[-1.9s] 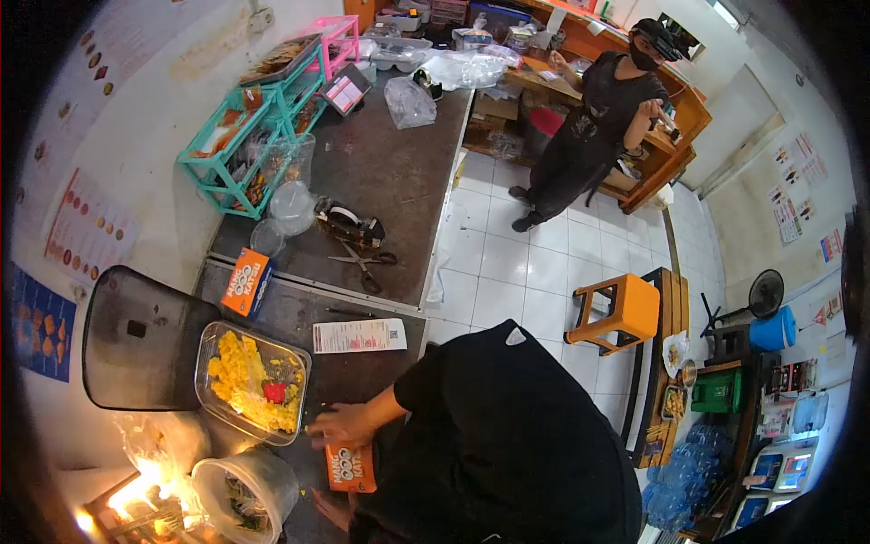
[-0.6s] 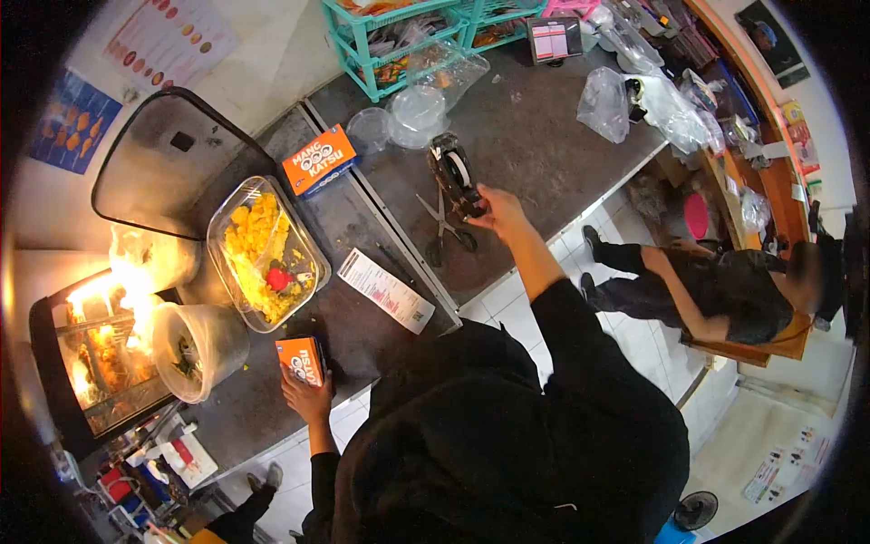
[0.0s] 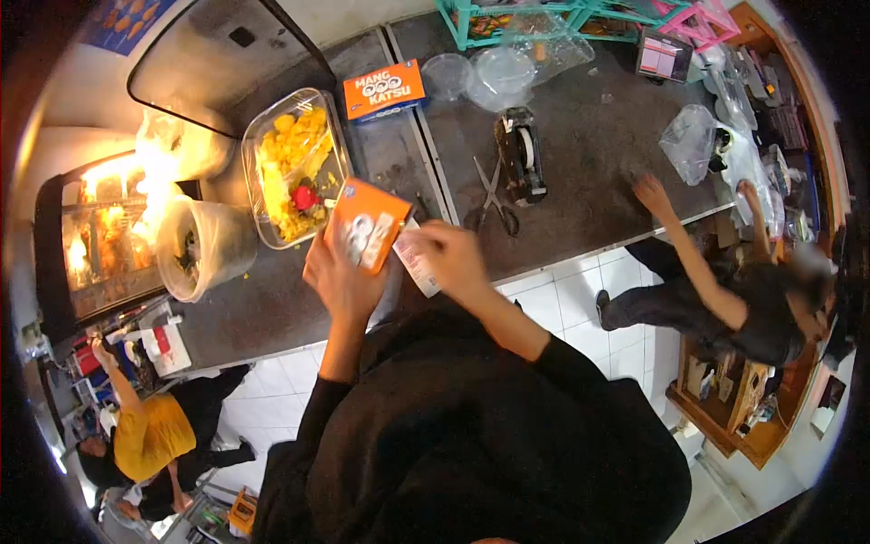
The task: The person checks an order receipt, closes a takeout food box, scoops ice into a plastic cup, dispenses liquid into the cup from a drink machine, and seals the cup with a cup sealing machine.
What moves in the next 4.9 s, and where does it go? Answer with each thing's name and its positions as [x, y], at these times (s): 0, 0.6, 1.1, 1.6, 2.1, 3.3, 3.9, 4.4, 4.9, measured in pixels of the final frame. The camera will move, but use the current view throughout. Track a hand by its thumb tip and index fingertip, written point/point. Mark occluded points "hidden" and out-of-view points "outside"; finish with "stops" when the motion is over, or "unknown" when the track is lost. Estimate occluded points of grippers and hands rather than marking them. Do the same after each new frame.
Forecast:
orange takeout food box: [367, 226] [374, 106] [379, 79] [379, 79] hidden hidden hidden hidden hidden
paper order receipt: [417, 258] [403, 237] [392, 90] hidden hidden hidden hidden hidden hidden
left hand: [380, 255]/[333, 215] [374, 139]/[350, 84] [365, 121]/[336, 75] [385, 457]/[379, 457] [394, 465]/[394, 461] outside outside stops
right hand: [411, 237]/[411, 239] [411, 250]/[426, 225] [407, 103]/[414, 58] [400, 69]/[426, 38] [191, 412]/[184, 400] outside outside outside outside

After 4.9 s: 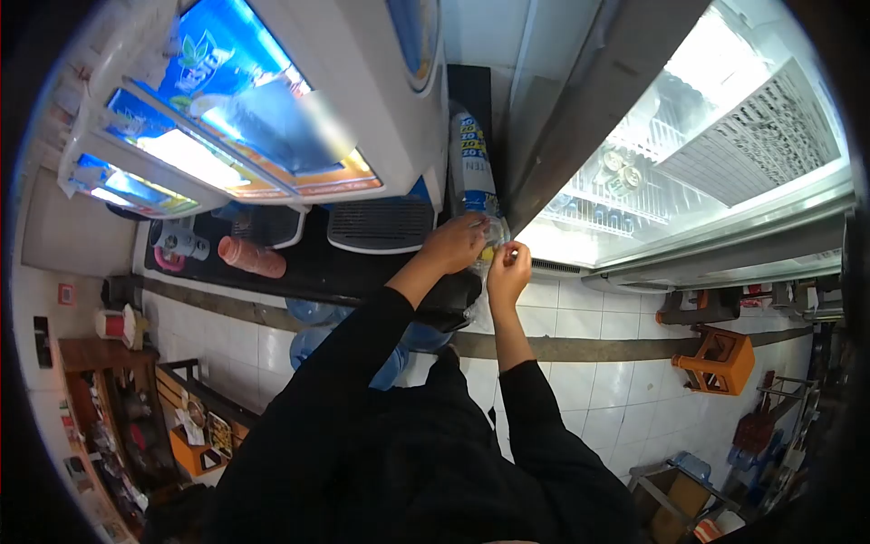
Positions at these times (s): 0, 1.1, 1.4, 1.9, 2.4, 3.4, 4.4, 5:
clear plastic cup: hidden [216, 449] [198, 430] hidden hidden hidden [92, 197] [109, 192]
blue ice bucket lid: [123, 177] [123, 177] [123, 177] [123, 177] [123, 177] [122, 132] [145, 126] [145, 127]
left hand: [481, 238]/[488, 222] [233, 461]/[217, 449] [207, 432]/[196, 425] [176, 410]/[183, 417] [117, 332]/[119, 335] [82, 194]/[83, 192] [95, 199]/[94, 189] [107, 199]/[110, 187]
right hand: [501, 247]/[506, 248] [225, 415]/[228, 408] [229, 402]/[234, 398] [111, 287]/[112, 290] [112, 187]/[112, 187] [119, 146]/[120, 140] [139, 142]/[141, 136] [159, 200]/[162, 200]

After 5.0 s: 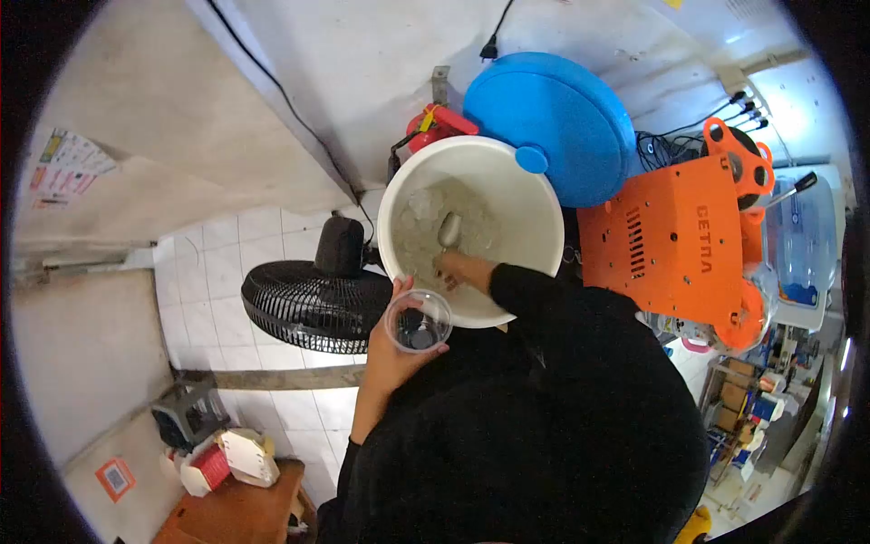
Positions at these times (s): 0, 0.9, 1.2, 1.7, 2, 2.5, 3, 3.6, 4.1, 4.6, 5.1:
clear plastic cup: [419, 322] [440, 325] [442, 327] [441, 319] [439, 313] [451, 234] [418, 289] [414, 328] [458, 240] [503, 236] [483, 242]
metal ice scoop: [450, 233] [474, 180] [457, 218] [437, 258] [427, 251] [484, 201] [481, 194] [418, 243] [539, 197] [549, 223] [527, 228]
left hand: [444, 349]/[418, 306] [462, 353]/[404, 281] [461, 352]/[420, 290] [460, 345]/[427, 300] [455, 338]/[417, 292] [463, 271]/[433, 235] [455, 277]/[404, 262] [453, 328]/[400, 298] [478, 259]/[444, 222] [520, 256]/[495, 216] [485, 262]/[480, 223]
right hand: [434, 271]/[439, 270] [474, 198]/[475, 196] [468, 214]/[471, 210] [450, 256]/[445, 249] [443, 241]/[440, 240] [519, 173]/[524, 170] [509, 195]/[507, 183] [436, 246]/[438, 243] [569, 188]/[580, 195] [584, 221]/[589, 230] [564, 224]/[570, 229]

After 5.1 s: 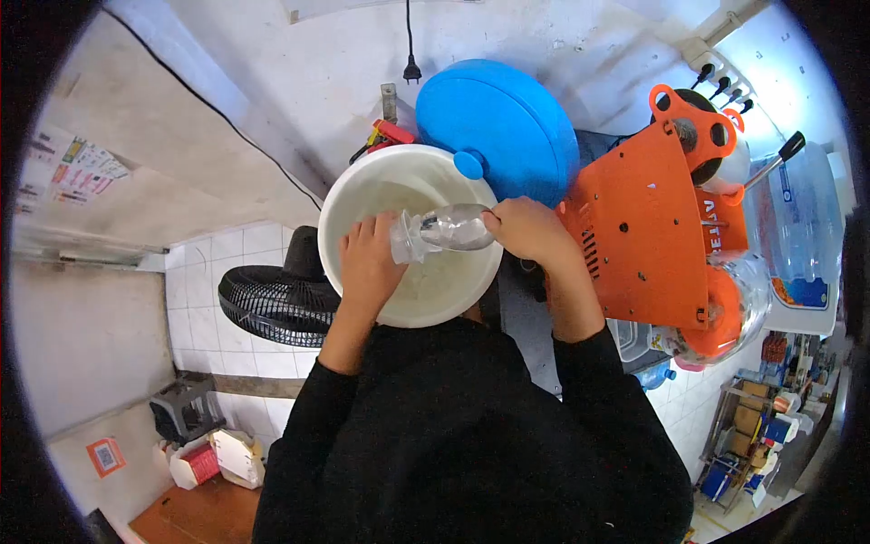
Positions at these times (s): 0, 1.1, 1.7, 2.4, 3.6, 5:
clear plastic cup: [400, 238] [303, 286] [326, 263] [391, 232] [296, 295] [403, 239]
metal ice scoop: [457, 227] [393, 248] [387, 226] [455, 218] [385, 251] [450, 234]
left hand: [405, 259]/[393, 219] [336, 284]/[288, 268] [356, 263]/[308, 241] [420, 246]/[379, 210] [327, 290]/[282, 276] [427, 251]/[391, 219]
right hand: [485, 218]/[501, 225] [402, 256]/[404, 252] [406, 218]/[417, 219] [490, 206]/[503, 213] [394, 254]/[402, 252] [478, 220]/[496, 223]

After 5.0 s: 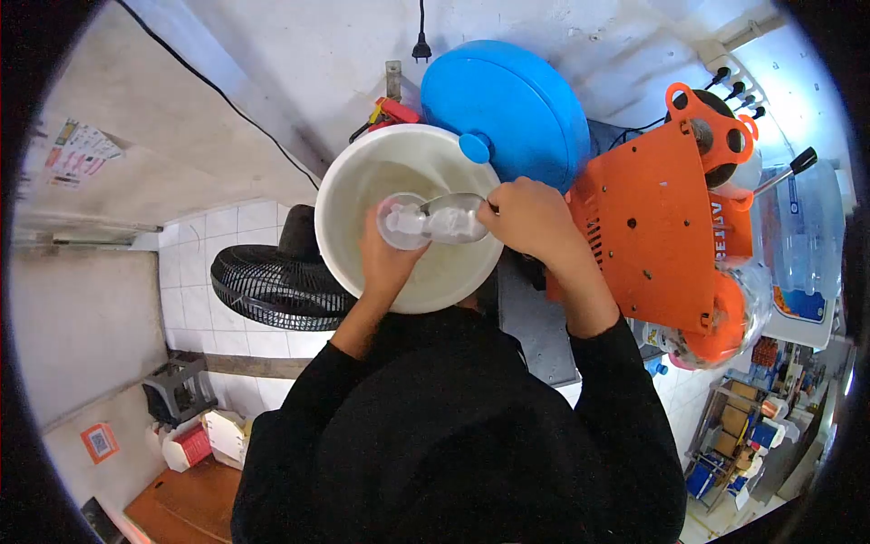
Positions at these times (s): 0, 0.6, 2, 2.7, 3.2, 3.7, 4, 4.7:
clear plastic cup: [404, 222] [385, 224] [299, 363] [582, 503] [658, 461] [726, 418] [722, 401] [686, 418]
blue ice bucket lid: [506, 120] [506, 120] [406, 219] [466, 301] stops
metal ice scoop: [454, 219] [436, 238] hidden hidden hidden hidden hidden hidden
left hand: [429, 235]/[393, 201] [400, 237]/[368, 200] [332, 384]/[297, 336] [576, 510]/[602, 494] [646, 477]/[666, 454] [719, 429]/[730, 407] [717, 410]/[721, 388] [692, 417]/[683, 410]
right hand: [485, 206]/[502, 210] [460, 249]/[475, 250] [373, 220]/[380, 189] [514, 517]/[504, 502] [636, 477]/[642, 467] [719, 424]/[736, 416] [720, 413]/[732, 394] [716, 307]/[726, 300]

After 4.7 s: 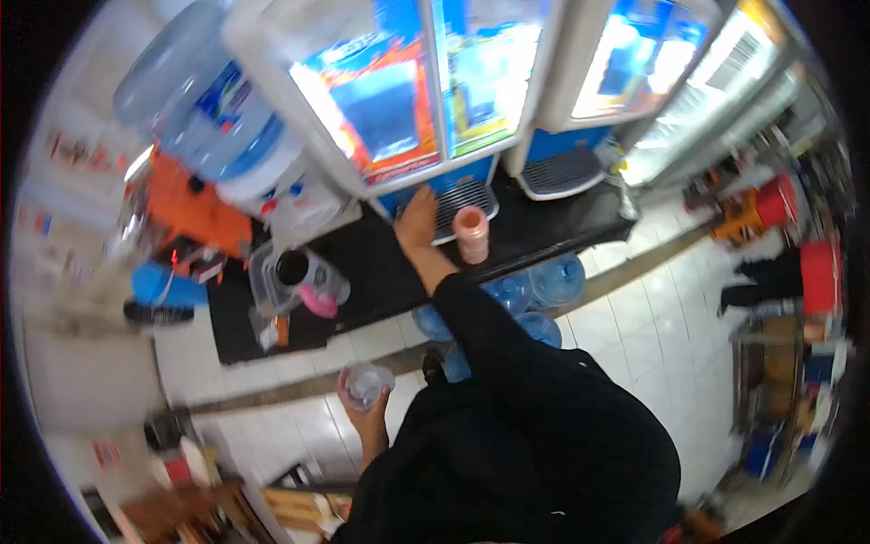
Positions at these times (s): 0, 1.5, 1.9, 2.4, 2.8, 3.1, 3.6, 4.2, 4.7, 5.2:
clear plastic cup: [364, 386] [442, 410] [481, 405] [487, 399] [490, 393] [486, 390] [491, 386] stops
left hand: [388, 387]/[343, 369] [457, 412]/[414, 394] [502, 410]/[454, 385] [509, 404]/[461, 380] [513, 399]/[464, 372] [509, 397]/[461, 369] [514, 392]/[467, 366] [525, 385]/[474, 360] [513, 389]/[463, 367] [517, 385]/[472, 364]
right hand: [399, 204]/[419, 184] [584, 122]/[596, 115] [583, 121]/[594, 113] [584, 122]/[596, 117] [584, 123]/[596, 116] [586, 123]/[598, 116] [583, 122]/[595, 116] [585, 124]/[594, 117] [585, 123]/[597, 116] [592, 131]/[605, 122]

